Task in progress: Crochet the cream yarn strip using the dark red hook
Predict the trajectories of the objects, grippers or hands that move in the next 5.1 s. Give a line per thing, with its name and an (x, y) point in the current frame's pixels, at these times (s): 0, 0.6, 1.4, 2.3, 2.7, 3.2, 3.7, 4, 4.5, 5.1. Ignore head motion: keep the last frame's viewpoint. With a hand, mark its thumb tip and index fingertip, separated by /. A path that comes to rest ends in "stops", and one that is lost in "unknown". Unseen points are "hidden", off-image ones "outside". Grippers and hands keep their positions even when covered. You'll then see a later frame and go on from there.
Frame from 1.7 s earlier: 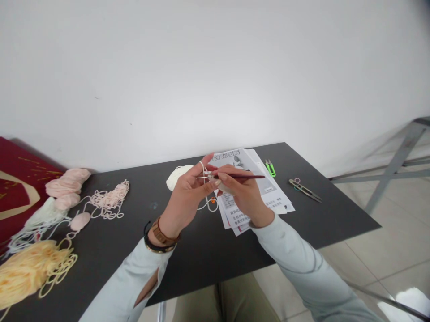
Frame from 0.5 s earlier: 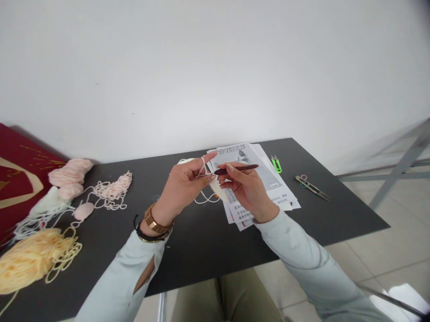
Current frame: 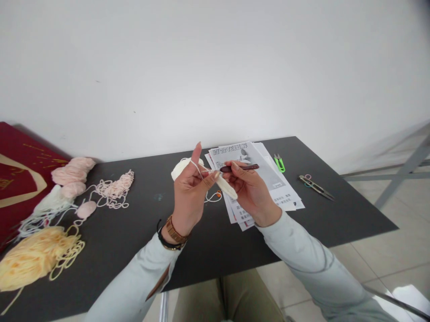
dark red crochet hook: (234, 168) (235, 196) (240, 177) (248, 178) (240, 171) (241, 169) (240, 167) (234, 170) stops
cream crocheted strip: (226, 186) (212, 179) (216, 192) (209, 200) (215, 203) (225, 198) (226, 198) (222, 198) (225, 201) (227, 204)
left hand: (219, 173)/(198, 146) (214, 175)/(204, 154) (207, 175)/(198, 151) (205, 179)/(198, 152) (215, 189)/(213, 163) (223, 181)/(221, 168) (224, 182)/(222, 169) (218, 180)/(208, 153) (225, 185)/(219, 163) (227, 188)/(224, 170)
right hand: (232, 164)/(228, 164) (226, 191)/(214, 186) (237, 175)/(234, 171) (245, 179)/(240, 178) (245, 164)/(236, 167) (240, 165)/(232, 165) (242, 162)/(233, 164) (230, 165)/(223, 168) (238, 163)/(231, 164) (237, 165)/(230, 166)

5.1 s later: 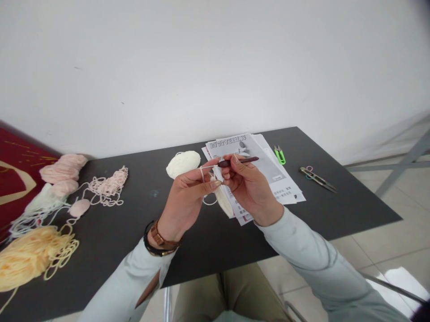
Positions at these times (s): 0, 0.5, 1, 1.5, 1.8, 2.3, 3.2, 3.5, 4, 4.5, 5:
dark red crochet hook: (233, 162) (238, 158) (257, 155) (247, 156) (248, 157) (237, 158) (231, 163) (232, 161) (229, 167) (228, 178) (234, 184)
cream crocheted strip: (224, 200) (218, 195) (213, 189) (213, 189) (213, 189) (218, 193) (217, 196) (218, 191) (213, 203) (219, 203) (209, 218)
left hand: (223, 183)/(220, 163) (221, 177)/(221, 166) (215, 174)/(214, 162) (213, 173)/(214, 160) (214, 173)/(215, 161) (221, 176)/(221, 162) (220, 178)/(213, 152) (220, 175)/(216, 155) (219, 185)/(216, 167) (218, 191)/(214, 180) (218, 206)/(214, 189)
right hand: (234, 157)/(226, 159) (234, 152)/(227, 157) (254, 145)/(244, 156) (246, 146)/(239, 157) (246, 147)/(238, 156) (240, 149)/(231, 154) (227, 160)/(223, 162) (224, 159)/(221, 159) (222, 166)/(219, 167) (222, 174)/(218, 177) (226, 183)/(218, 183)

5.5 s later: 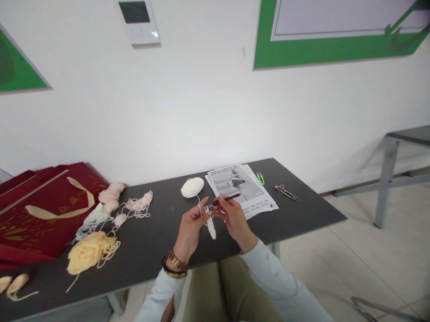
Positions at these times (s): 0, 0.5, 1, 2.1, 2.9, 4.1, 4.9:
dark red crochet hook: (224, 200) (226, 207) (232, 210) (234, 212) (242, 216) (243, 219) (247, 229)
cream crocheted strip: (211, 226) (214, 232) (216, 238) (222, 243) (222, 243) (220, 237) (220, 234)
left hand: (212, 212)/(207, 198) (212, 217)/(204, 198) (213, 219)/(205, 199) (218, 221)/(207, 199) (217, 223)/(208, 203) stops
right hand: (219, 198)/(215, 201) (226, 202)/(221, 206) (235, 206)/(230, 210) (238, 208)/(234, 212) (242, 213)/(236, 215) (244, 217)/(239, 217) (242, 227)/(236, 227)

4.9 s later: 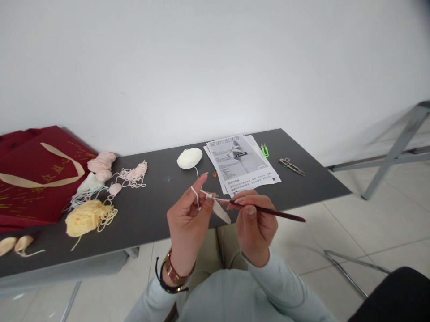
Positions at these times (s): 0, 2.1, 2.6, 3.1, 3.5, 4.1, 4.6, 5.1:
dark red crochet hook: (255, 207) (250, 220) (244, 210) (249, 207) (237, 188) (236, 188) (250, 196) (250, 198)
cream crocheted strip: (220, 210) (218, 206) (215, 199) (213, 199) (220, 214) (219, 213) (215, 215) (214, 217)
left hand: (213, 197)/(204, 176) (208, 202)/(199, 177) (210, 199)/(204, 184) (207, 198)/(193, 177) (216, 199)/(205, 175) (213, 195)/(206, 176) (210, 196)/(206, 189) (208, 197)/(206, 190)
right hand: (249, 205)/(241, 204) (238, 216)/(238, 213) (237, 207)/(238, 204) (240, 203)/(238, 200) (237, 184)/(231, 183) (235, 184)/(229, 184) (247, 192)/(241, 191) (248, 195)/(241, 194)

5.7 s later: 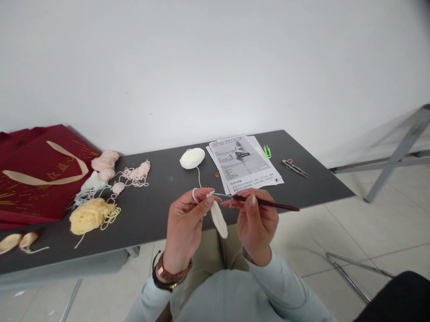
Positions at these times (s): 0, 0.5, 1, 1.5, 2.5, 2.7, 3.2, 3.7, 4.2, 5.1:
dark red crochet hook: (254, 200) (253, 200) (242, 192) (244, 194) (254, 213) (254, 213) (254, 216) (245, 208) (233, 202) (225, 175)
cream crocheted strip: (218, 218) (220, 219) (228, 218) (222, 220) (218, 222) (218, 224) (218, 225) (226, 234) (223, 234) (213, 204)
left hand: (214, 198)/(211, 191) (215, 197)/(212, 192) (221, 200)/(214, 184) (214, 200)/(207, 181) (211, 202)/(207, 193) (212, 202)/(208, 193) (212, 203)/(209, 194) (217, 210)/(213, 193) (217, 209)/(200, 171) (211, 191)/(210, 181)
right hand: (251, 197)/(244, 195) (248, 197)/(243, 194) (236, 190)/(234, 187) (241, 190)/(236, 188) (246, 208)/(239, 207) (247, 208)/(239, 207) (243, 210)/(237, 208) (229, 200)/(223, 199) (228, 203)/(227, 200) (224, 171)/(222, 172)

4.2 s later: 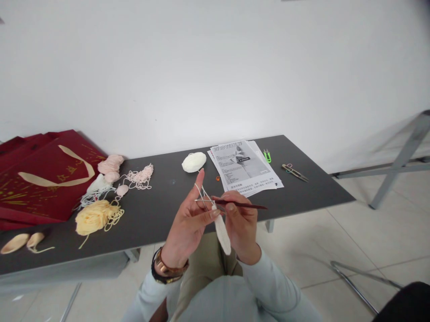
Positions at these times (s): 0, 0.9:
dark red crochet hook: (232, 203) (224, 178)
cream crocheted strip: (222, 233) (213, 206)
left hand: (216, 210)/(201, 174) (211, 194)/(210, 184)
right hand: (227, 204)/(226, 201) (223, 174)/(222, 175)

